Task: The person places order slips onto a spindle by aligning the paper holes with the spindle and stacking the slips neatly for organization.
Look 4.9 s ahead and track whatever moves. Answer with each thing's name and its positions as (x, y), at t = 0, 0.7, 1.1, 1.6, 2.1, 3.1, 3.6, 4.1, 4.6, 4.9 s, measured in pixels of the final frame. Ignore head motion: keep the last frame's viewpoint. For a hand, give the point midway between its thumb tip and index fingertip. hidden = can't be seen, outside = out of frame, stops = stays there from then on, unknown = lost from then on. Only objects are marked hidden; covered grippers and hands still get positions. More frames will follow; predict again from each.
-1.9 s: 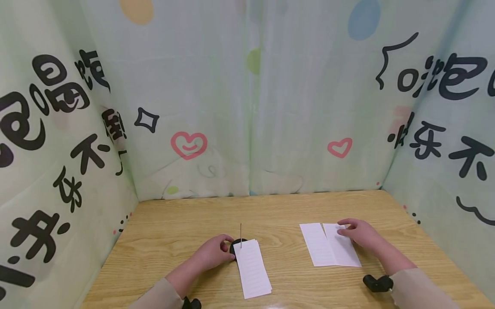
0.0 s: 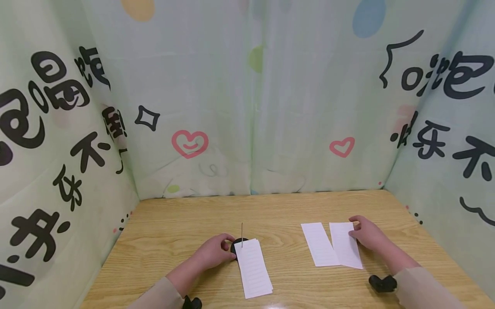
white lined order slip: (346, 245) (348, 240) (348, 236) (339, 234) (321, 235) (289, 240) (280, 242) (274, 242) (270, 241) (268, 241)
right hand: (354, 224) (357, 217) (356, 214) (346, 210) (328, 210) (297, 214) (288, 215) (282, 215) (278, 213) (275, 213)

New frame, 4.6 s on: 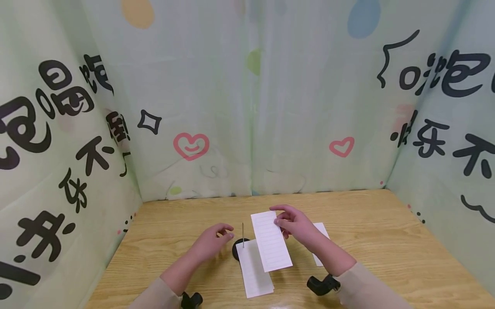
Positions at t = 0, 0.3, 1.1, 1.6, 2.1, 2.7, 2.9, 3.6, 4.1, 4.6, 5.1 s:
white lined order slip: (271, 241) (268, 241) (260, 243) (257, 244) (256, 245) (254, 245) (254, 245) (253, 246) stops
left hand: (241, 230) (243, 226) (248, 217) (250, 219) (250, 221) (249, 220) (249, 220) (249, 220) (247, 219) (246, 220) (246, 223)
right hand: (278, 213) (275, 213) (266, 215) (264, 215) (263, 217) (261, 217) (261, 217) (260, 217) stops

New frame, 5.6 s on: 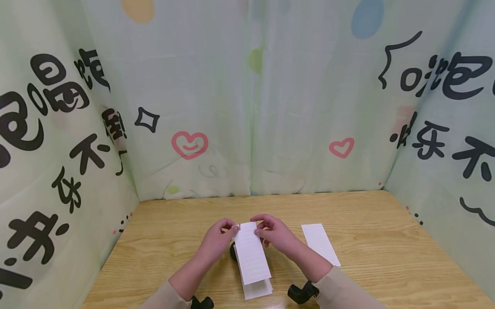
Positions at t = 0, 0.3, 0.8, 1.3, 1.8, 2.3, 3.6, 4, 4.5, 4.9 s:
white lined order slip: (251, 252) (251, 254) (250, 257) (250, 261) (252, 265) (252, 268) stops
left hand: (246, 225) (245, 226) (244, 230) (244, 235) (244, 239) (243, 243) (241, 243) stops
right hand: (259, 224) (259, 224) (259, 228) (258, 233) (258, 236) (258, 240) (267, 237) (282, 234) (305, 229) (318, 226)

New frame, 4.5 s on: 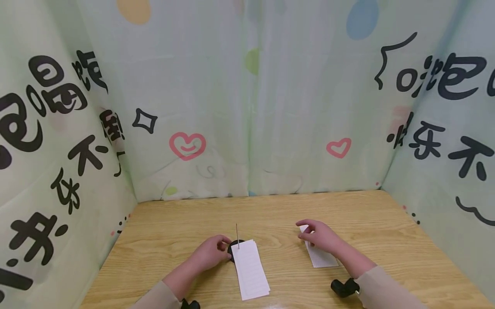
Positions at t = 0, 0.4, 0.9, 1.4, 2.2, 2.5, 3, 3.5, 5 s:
white lined order slip: (319, 254) (319, 254) (319, 254) (317, 245) (320, 249) (321, 248) (320, 246) (315, 244) (290, 245)
right hand: (302, 229) (316, 226) (323, 226) (322, 227) (324, 229) (327, 226) (327, 223) (322, 220) (296, 216)

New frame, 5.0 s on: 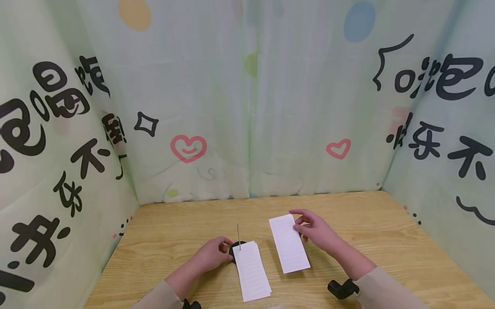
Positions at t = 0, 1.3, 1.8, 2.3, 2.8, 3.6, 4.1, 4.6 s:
white lined order slip: (289, 244) (270, 242) (263, 242) (260, 243) (256, 244) (251, 247) stops
left hand: (240, 249) (240, 249) (239, 245) (236, 235) (239, 224) (246, 222) stops
right hand: (297, 217) (279, 215) (272, 216) (268, 216) (265, 216) (260, 219) stops

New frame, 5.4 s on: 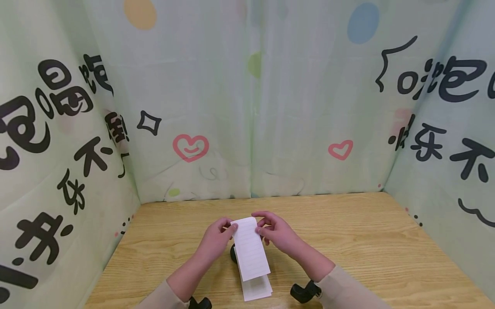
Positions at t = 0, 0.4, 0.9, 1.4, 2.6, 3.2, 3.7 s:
white lined order slip: (251, 248) (251, 249) (251, 251) (251, 254) (251, 262) (252, 267) (252, 271)
left hand: (245, 224) (245, 225) (245, 228) (245, 230) (245, 236) (244, 240) (243, 244)
right hand: (260, 220) (260, 222) (260, 224) (261, 226) (260, 236) (260, 238) (260, 242)

